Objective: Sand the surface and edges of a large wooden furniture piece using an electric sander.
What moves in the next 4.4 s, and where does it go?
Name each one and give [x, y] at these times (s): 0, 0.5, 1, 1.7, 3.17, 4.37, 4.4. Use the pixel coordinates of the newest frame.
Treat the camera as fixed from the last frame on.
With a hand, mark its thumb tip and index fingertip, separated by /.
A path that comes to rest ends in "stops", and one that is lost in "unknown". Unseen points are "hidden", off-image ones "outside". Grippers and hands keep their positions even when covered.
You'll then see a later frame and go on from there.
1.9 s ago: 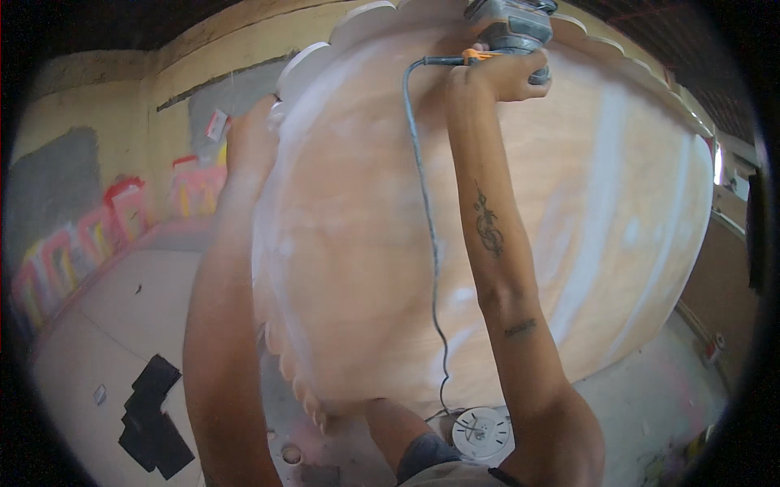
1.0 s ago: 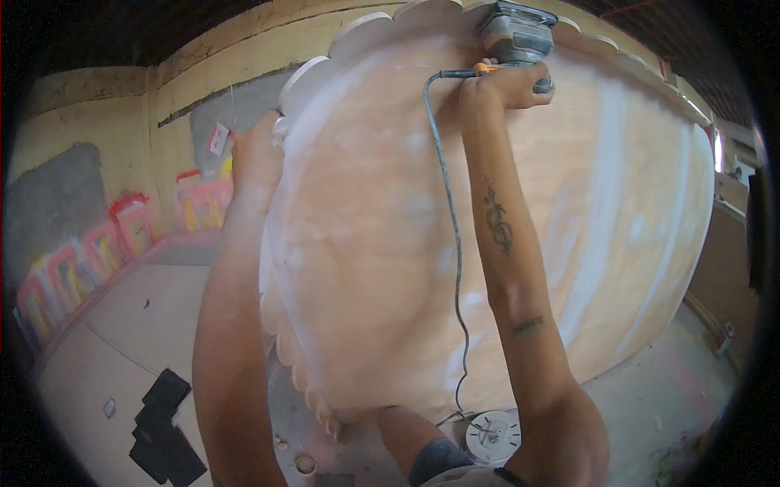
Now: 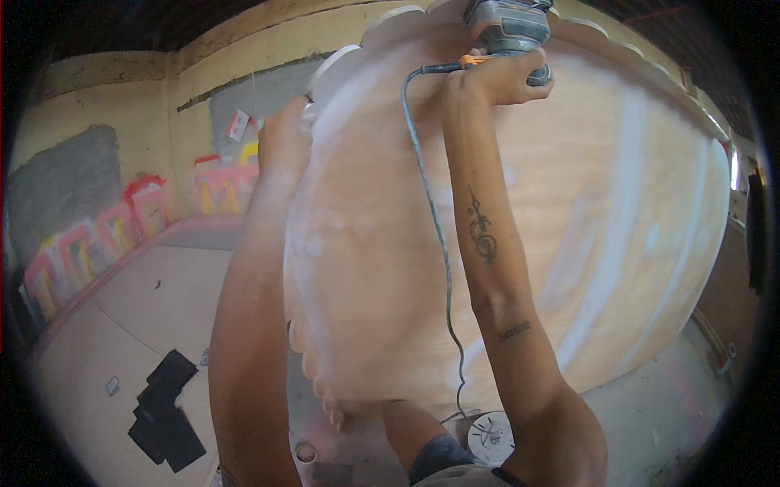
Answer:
gray electric sander with orange label: [509, 30] [504, 32] [507, 28] [531, 37] [545, 40] [485, 30] [484, 30]
right hand: [540, 55]/[546, 67] [531, 53]/[537, 63] [532, 55]/[538, 67] [554, 63]/[560, 74] [568, 68]/[574, 78] [511, 49]/[520, 58] [513, 49]/[522, 57]

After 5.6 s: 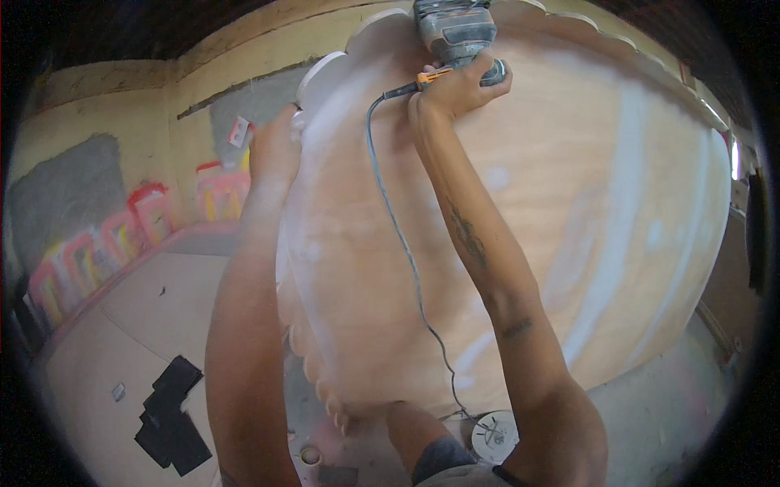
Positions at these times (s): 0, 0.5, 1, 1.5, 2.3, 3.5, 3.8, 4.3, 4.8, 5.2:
gray electric sander with orange label: [458, 34] [542, 40] [480, 31] [416, 48] [538, 36] [610, 68] [592, 60] [518, 35] [437, 33] [514, 31]
right hand: [491, 54]/[497, 60] [561, 65]/[565, 74] [506, 55]/[512, 64] [450, 62]/[464, 66] [566, 67]/[566, 72] [629, 92]/[624, 95] [618, 88]/[611, 90] [547, 60]/[544, 69] [470, 51]/[486, 57] [542, 53]/[543, 63]

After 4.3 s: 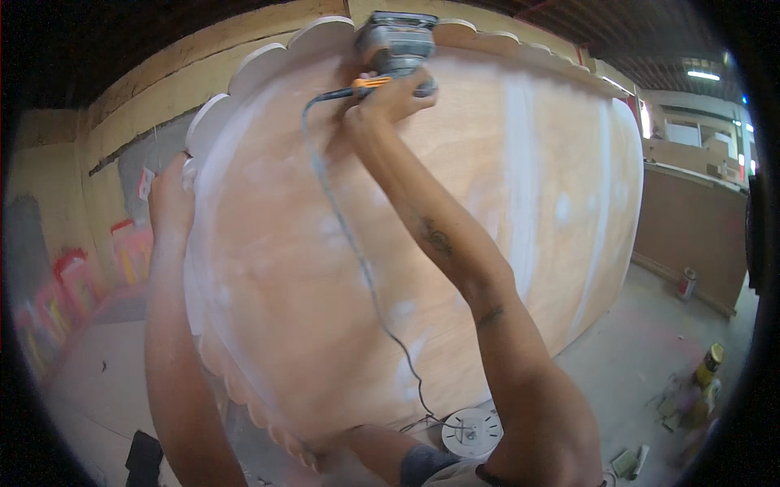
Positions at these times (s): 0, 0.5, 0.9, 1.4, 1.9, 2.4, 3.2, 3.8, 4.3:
gray electric sander with orange label: [399, 47] [315, 59] [394, 45] [526, 54] [589, 40] [610, 111] [610, 125] [577, 96] [577, 94]
left hand: [187, 173]/[187, 153] [193, 171]/[192, 149] [195, 171]/[191, 153] [190, 170]/[188, 153] [197, 199]/[195, 184] [192, 253]/[190, 222] [417, 67]/[420, 50] [401, 56]/[414, 54] [399, 56]/[416, 53]
right hand: [428, 67]/[427, 77] [347, 71]/[365, 75] [421, 61]/[425, 71] [542, 69]/[555, 84] [594, 39]/[615, 43] [616, 101]/[632, 101] [626, 114]/[624, 128] [594, 85]/[586, 97] [592, 80]/[585, 92]

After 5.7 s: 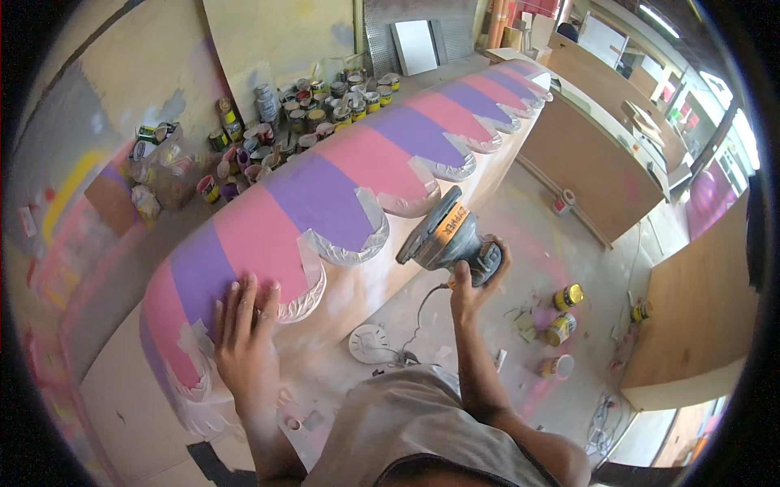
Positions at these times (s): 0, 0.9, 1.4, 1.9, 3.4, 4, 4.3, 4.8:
gray electric sander with orange label: [448, 239] [463, 235] [468, 223] [459, 233] [442, 243] [474, 235] [456, 231] [458, 237]
left hand: [259, 318]/[271, 285] [256, 324]/[271, 288] [259, 323]/[273, 290] [263, 321]/[276, 286] [277, 328]/[278, 292] [268, 328]/[278, 293] stops
right hand: [460, 261]/[498, 237] [489, 250]/[496, 216] [502, 233]/[495, 198] [476, 253]/[502, 226] [423, 265]/[477, 269] [473, 254]/[516, 242] [454, 255]/[500, 237] [454, 260]/[498, 232]

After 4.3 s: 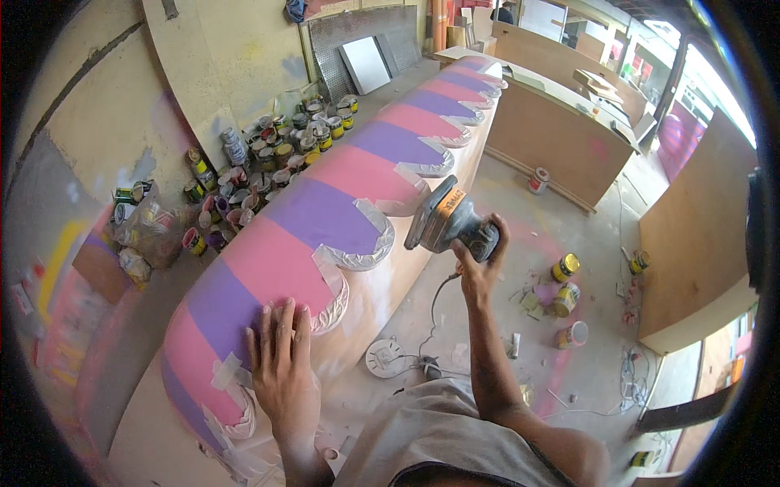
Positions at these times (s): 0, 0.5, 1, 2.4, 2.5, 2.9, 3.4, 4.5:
gray electric sander with orange label: [450, 222] [453, 227] [451, 226] [440, 229] [451, 217] [478, 214] [455, 204] [477, 188]
right hand: [454, 243]/[490, 218] [454, 248]/[487, 214] [459, 249]/[482, 211] [435, 252]/[475, 235] [447, 242]/[484, 226] [471, 235]/[511, 220] [436, 229]/[471, 216] [469, 211]/[506, 194]

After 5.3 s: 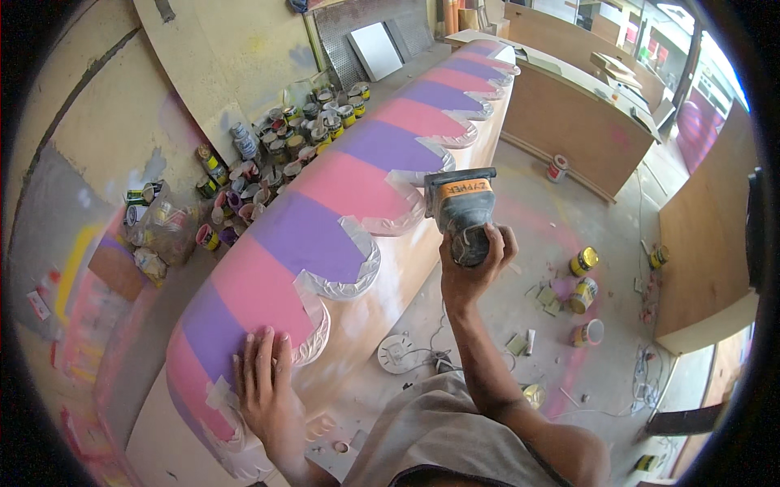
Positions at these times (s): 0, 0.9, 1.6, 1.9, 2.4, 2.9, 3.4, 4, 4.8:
gray electric sander with orange label: [464, 212] [479, 192] [463, 210] [476, 204] [481, 190] [480, 182] [486, 193] [487, 197] [482, 199]
right hand: [449, 237]/[490, 224] [481, 218]/[516, 189] [465, 241]/[502, 209] [485, 231]/[508, 190] [504, 204]/[499, 158] [506, 189]/[497, 148] [499, 213]/[510, 170] [505, 215]/[512, 173] [497, 222]/[513, 179]

